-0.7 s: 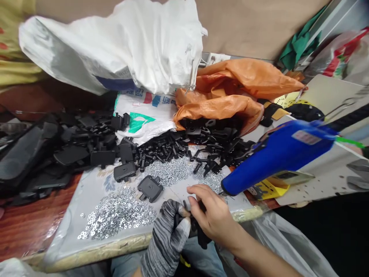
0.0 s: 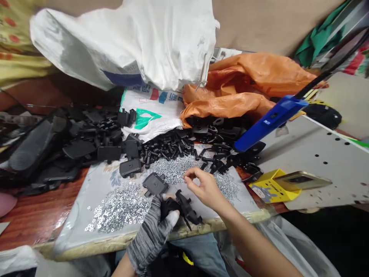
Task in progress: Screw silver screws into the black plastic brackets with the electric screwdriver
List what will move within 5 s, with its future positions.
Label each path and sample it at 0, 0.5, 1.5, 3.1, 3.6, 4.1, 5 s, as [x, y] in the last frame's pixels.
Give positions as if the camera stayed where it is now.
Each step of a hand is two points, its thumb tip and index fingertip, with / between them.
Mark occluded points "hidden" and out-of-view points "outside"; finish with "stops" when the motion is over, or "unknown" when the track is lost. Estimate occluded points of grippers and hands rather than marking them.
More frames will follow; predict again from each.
blue electric screwdriver: [268, 125] [268, 125] [268, 125] [232, 169] [303, 134] stops
black plastic bracket: [174, 209] [177, 221] [162, 224] [188, 210] [179, 211] hidden hidden
black plastic bracket: [155, 184] [155, 184] [155, 184] [155, 184] [155, 184] [155, 184] [162, 188]
left hand: [175, 211]/[173, 200] [178, 226]/[177, 205] [170, 222]/[165, 210] [187, 199]/[186, 200] [168, 218]/[170, 212] [84, 218]/[104, 205] [161, 198]/[156, 182]
right hand: [186, 179]/[183, 178] [176, 225]/[171, 202] [173, 226]/[169, 222] [191, 186]/[196, 161] [179, 219]/[178, 204] [155, 159]/[153, 159] [175, 192]/[167, 183]

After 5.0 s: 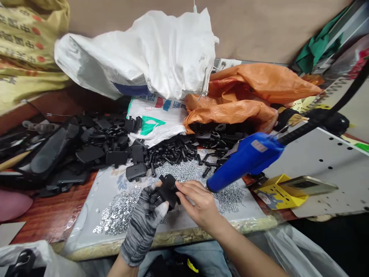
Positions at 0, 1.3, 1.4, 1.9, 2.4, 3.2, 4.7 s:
blue electric screwdriver: [245, 162] [245, 162] [245, 162] [247, 164] [227, 170] [233, 183] [275, 157]
black plastic bracket: [168, 190] [184, 206] [186, 208] [186, 206] [185, 207] [184, 207] [196, 207]
black plastic rod: hidden [190, 206] [197, 210] [199, 209] hidden hidden [195, 219]
left hand: [167, 200]/[162, 184] [188, 210]/[187, 200] [191, 210]/[191, 202] [192, 210]/[191, 203] [194, 211]/[193, 202] [194, 210]/[189, 200] [193, 205]/[190, 192]
right hand: [180, 194]/[172, 185] [202, 197]/[195, 189] [252, 163]/[301, 154] [204, 182]/[208, 170] [189, 202]/[195, 189] [192, 204]/[197, 192] [246, 177]/[265, 168]

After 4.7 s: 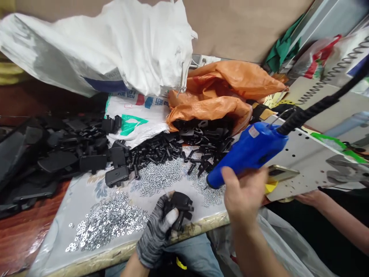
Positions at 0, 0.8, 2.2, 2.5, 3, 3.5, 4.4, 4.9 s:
blue electric screwdriver: [248, 154] [267, 136] stops
black plastic bracket: [180, 208] [178, 205] hidden [152, 210] [153, 211] [154, 215] [146, 219] [162, 229]
black plastic rod: [179, 221] hidden hidden hidden [173, 220] [173, 225] hidden hidden
black plastic clamp piece: hidden [210, 224] hidden hidden [173, 206] [175, 213] [180, 225] [183, 233]
left hand: [176, 208]/[174, 193] [166, 199]/[169, 189] unknown
right hand: [223, 175]/[240, 165] [191, 189]/[183, 188] [173, 186]/[170, 187] [162, 201]/[155, 202] [158, 211]/[155, 202] [160, 214]/[157, 210] [158, 214]/[156, 213] [176, 231]/[173, 226]

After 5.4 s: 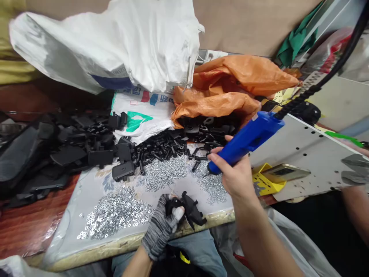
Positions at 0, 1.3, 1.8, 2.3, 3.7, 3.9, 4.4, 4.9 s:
blue electric screwdriver: [245, 142] [268, 142] [268, 142] [268, 142] [268, 142] [268, 142] [266, 141] [223, 173]
black plastic bracket: [178, 207] [67, 274] hidden hidden hidden hidden hidden hidden
black plastic bracket: [123, 171] [123, 171] [121, 174] [149, 188] [175, 204] stops
left hand: [184, 205]/[178, 204] [92, 226]/[111, 228] [121, 177]/[110, 169] [151, 194]/[139, 176] [179, 206]/[180, 198] [181, 206]/[180, 199] [183, 207]/[182, 200] [185, 208]/[181, 200]
right hand: [214, 157]/[229, 140] [157, 187]/[153, 186] [140, 177]/[132, 175] [165, 189]/[153, 183] [181, 199]/[180, 200] [183, 203]/[176, 199] [235, 150]/[245, 141] [190, 186]/[195, 170]

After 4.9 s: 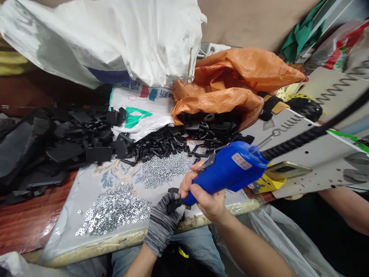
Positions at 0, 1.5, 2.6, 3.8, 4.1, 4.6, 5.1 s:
blue electric screwdriver: [225, 171] [290, 127] stops
black plastic bracket: [175, 199] [192, 193] [186, 202] [162, 204] [158, 206] [147, 205] [114, 207]
black plastic rod: hidden hidden hidden [182, 213] [178, 219] [165, 216] hidden
black plastic clamp piece: hidden hidden [204, 215] [179, 203] [174, 200] [165, 198] [134, 201]
right hand: [189, 184]/[195, 168] [199, 170]/[194, 159] [178, 208]/[165, 167] [170, 197]/[163, 189] [164, 205]/[159, 199] [150, 200]/[147, 198] [156, 211]/[154, 210]

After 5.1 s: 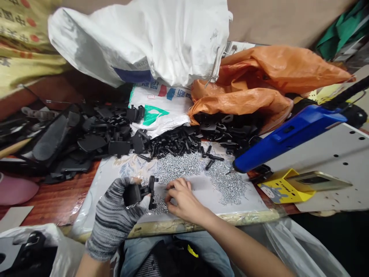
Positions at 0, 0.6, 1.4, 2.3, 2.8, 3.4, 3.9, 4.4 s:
blue electric screwdriver: [288, 138] [288, 138] [260, 146] [239, 178] [245, 173] [252, 167] stops
black plastic bracket: [135, 195] [156, 203] [187, 201] hidden hidden hidden hidden hidden
black plastic rod: hidden hidden hidden hidden hidden [136, 165] [141, 168] [155, 176]
black plastic clamp piece: [152, 192] [164, 196] [203, 205] hidden hidden hidden hidden hidden
left hand: [145, 194]/[136, 182] [158, 204]/[160, 192] [192, 198]/[187, 197] unknown
right hand: [169, 205]/[167, 204] [172, 199]/[165, 192] [221, 160]/[229, 147] [188, 187]/[198, 177] unknown

